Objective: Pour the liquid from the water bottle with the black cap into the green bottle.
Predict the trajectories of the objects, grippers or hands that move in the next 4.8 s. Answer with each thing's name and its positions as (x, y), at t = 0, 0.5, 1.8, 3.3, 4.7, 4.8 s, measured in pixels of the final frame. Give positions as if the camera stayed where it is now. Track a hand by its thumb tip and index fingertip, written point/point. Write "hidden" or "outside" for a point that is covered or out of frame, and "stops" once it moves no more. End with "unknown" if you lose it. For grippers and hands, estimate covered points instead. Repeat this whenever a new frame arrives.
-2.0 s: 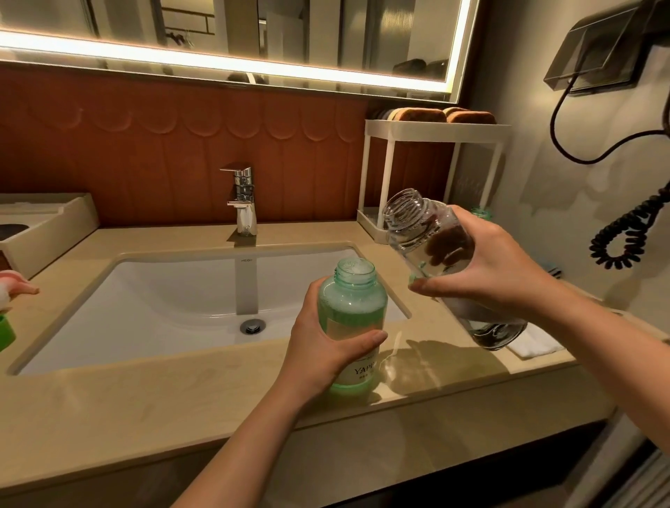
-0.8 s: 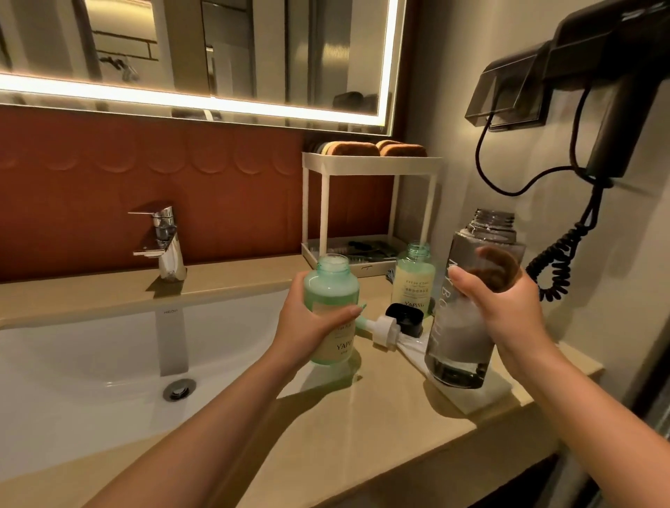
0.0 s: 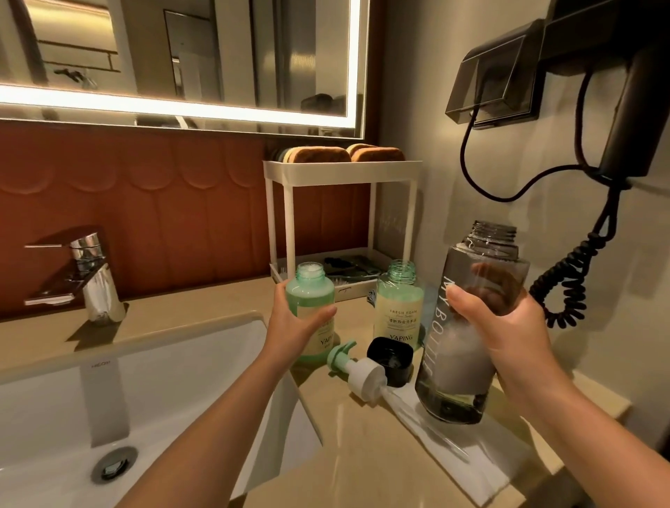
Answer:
clear plastic water bottle: (469, 327) (488, 328) (543, 327) outside (435, 463) (435, 460)
green soap bottle: (311, 314) (312, 300) stops
green soap bottle: (398, 309) (398, 309) (427, 245) hidden hidden hidden
left hand: (337, 306)/(303, 277) (364, 290)/(331, 260) (445, 237)/(407, 210) outside/(240, 468) outside/(240, 477) outside/(240, 475)
right hand: (431, 297)/(457, 277) (452, 296)/(476, 270) (504, 296)/(527, 261) outside/(391, 472) outside/(329, 347) outside/(325, 346)

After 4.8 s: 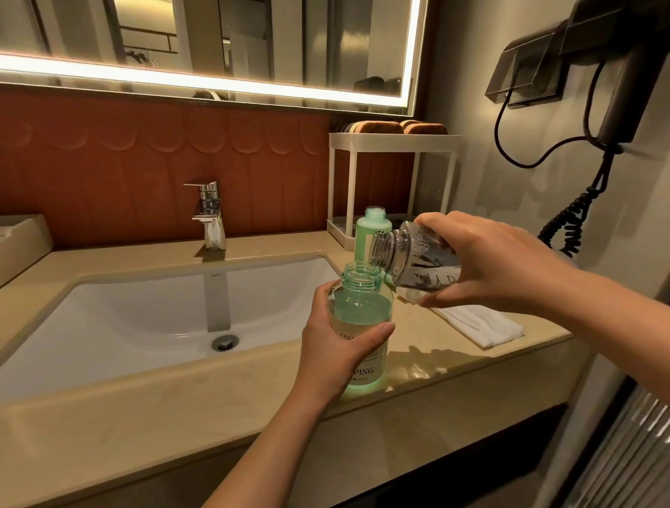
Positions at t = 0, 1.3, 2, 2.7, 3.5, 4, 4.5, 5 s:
clear plastic water bottle: (461, 262) (474, 250) (476, 249) (476, 247) (478, 245) (477, 243) stops
right hand: (414, 305)/(407, 216) (418, 299)/(395, 210) (419, 297)/(396, 209) (420, 294)/(394, 206) stops

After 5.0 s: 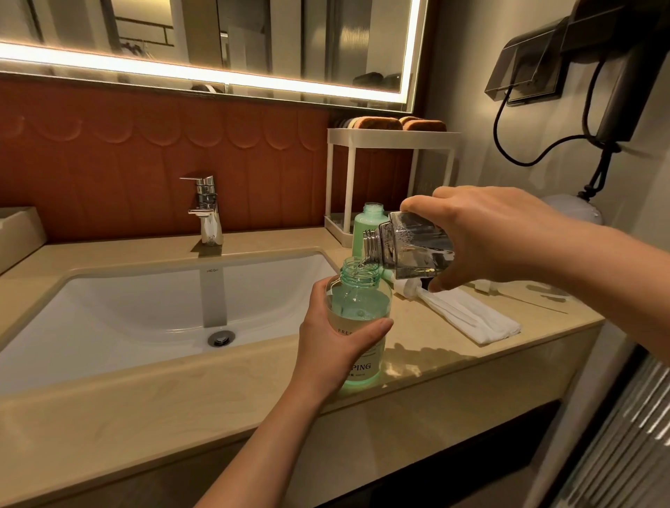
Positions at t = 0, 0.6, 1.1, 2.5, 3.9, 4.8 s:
clear plastic water bottle: (476, 236) (477, 232) (478, 227) (475, 192) (461, 221) (453, 185)
green soap bottle: (359, 324) (358, 324) (358, 324) (358, 325) (362, 317) (383, 281)
left hand: (393, 327)/(357, 279) (398, 324)/(356, 280) (393, 326)/(355, 277) (395, 328)/(354, 278) (398, 320)/(356, 269) (408, 280)/(374, 242)
right hand: (417, 286)/(390, 203) (417, 286)/(388, 203) (418, 286)/(389, 203) (416, 270)/(366, 201) (414, 278)/(381, 201) (429, 182)/(448, 159)

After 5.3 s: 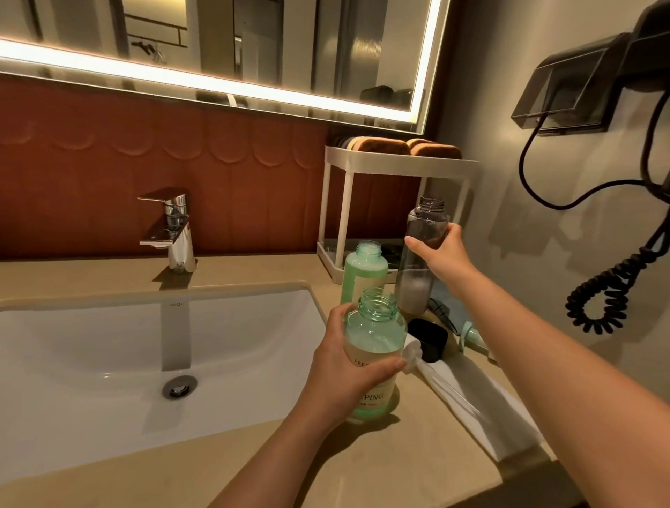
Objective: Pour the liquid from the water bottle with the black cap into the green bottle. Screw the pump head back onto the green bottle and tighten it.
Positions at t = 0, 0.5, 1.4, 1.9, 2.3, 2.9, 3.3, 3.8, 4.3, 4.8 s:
green soap bottle: (373, 355) (374, 355) (367, 359) (366, 358) (367, 360) (375, 364) (376, 366) stops
green and white pump head: (410, 353) (410, 353) (411, 351) (411, 350) (431, 298) (487, 231) (408, 256) (388, 285) (388, 301) (386, 307)
left hand: (405, 360)/(367, 302) (409, 362)/(367, 300) (398, 363)/(364, 304) (395, 363)/(364, 302) (399, 363)/(365, 303) (414, 370)/(373, 306) (415, 374)/(374, 307) (409, 367)/(375, 306) (404, 367)/(376, 309) (412, 367)/(375, 304)
right hand: (407, 234)/(435, 223) (403, 255)/(428, 241) (391, 337)/(401, 328) (389, 353)/(404, 350) (420, 288)/(415, 294) (497, 216)/(485, 219) (399, 255)/(400, 230) (377, 289)/(376, 255) (353, 309)/(369, 277) (383, 300)/(371, 277)

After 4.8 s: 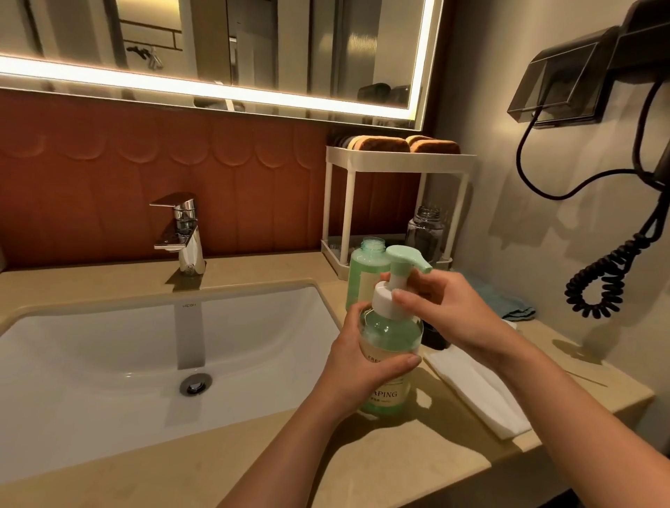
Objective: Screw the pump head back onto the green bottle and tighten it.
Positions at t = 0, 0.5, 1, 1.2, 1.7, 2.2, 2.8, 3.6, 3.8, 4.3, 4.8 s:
green soap bottle: (388, 356) (388, 358) (390, 359) (393, 360) (390, 361) (389, 362) (391, 363) (393, 364) (395, 364) (400, 371) (400, 369)
green and white pump head: (393, 300) (393, 302) (396, 300) (397, 303) (398, 298) (400, 297) (399, 297) (403, 307) (404, 306) (413, 314) (409, 310)
left hand: (419, 355)/(382, 298) (420, 361)/(385, 301) (420, 363)/(384, 297) (423, 364)/(388, 303) (421, 364)/(387, 299) (427, 366)/(389, 298) (422, 366)/(387, 299) (427, 370)/(395, 308) (424, 370)/(397, 310) (431, 380)/(415, 321) (436, 369)/(396, 307)
right hand: (390, 293)/(378, 272) (390, 285)/(366, 270) (357, 295)/(376, 265) (391, 283)/(373, 272) (365, 285)/(376, 264) (362, 289)/(395, 268) (359, 291)/(379, 264) (393, 305)/(377, 277) (386, 309)/(386, 277) (377, 319)/(382, 306) (381, 283)/(375, 292)

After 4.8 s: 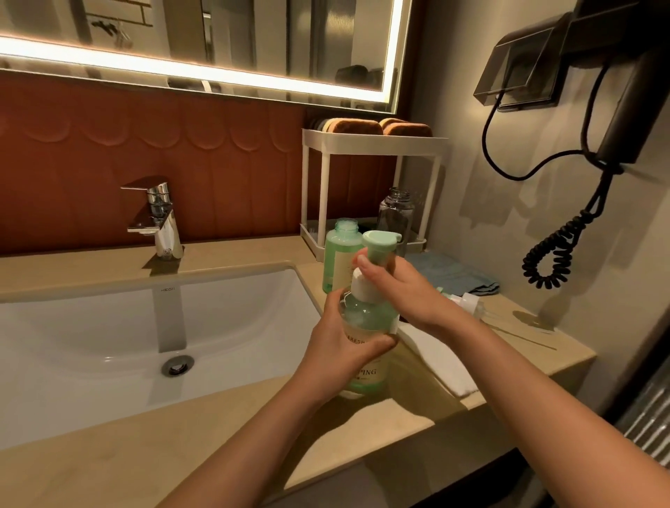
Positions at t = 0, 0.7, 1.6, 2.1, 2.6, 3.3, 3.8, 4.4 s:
green soap bottle: (340, 258) (340, 258) (349, 268) (360, 288) (372, 316) (372, 318) (371, 315) (373, 321)
green soap bottle: (367, 337) (302, 272) (323, 255) (336, 255) stops
green and white pump head: (372, 281) (298, 226) (326, 217) (340, 218) stops
green and white pump head: (470, 306) (470, 306) (470, 306) (470, 306) (470, 306) (467, 303) (462, 290) (460, 187)
left hand: (398, 335)/(364, 281) (322, 255)/(294, 234) (330, 234)/(311, 224) (336, 236)/(330, 235) (340, 265)/(366, 273) (401, 314)/(369, 267) (405, 318)/(369, 271) (400, 321)/(371, 272)
right hand: (345, 256)/(342, 266) (344, 254)/(367, 229) (326, 260)/(348, 238) (331, 279)/(363, 254) (345, 319)/(364, 264) (452, 310)/(460, 284) (445, 300)/(459, 289) (469, 164)/(448, 184)

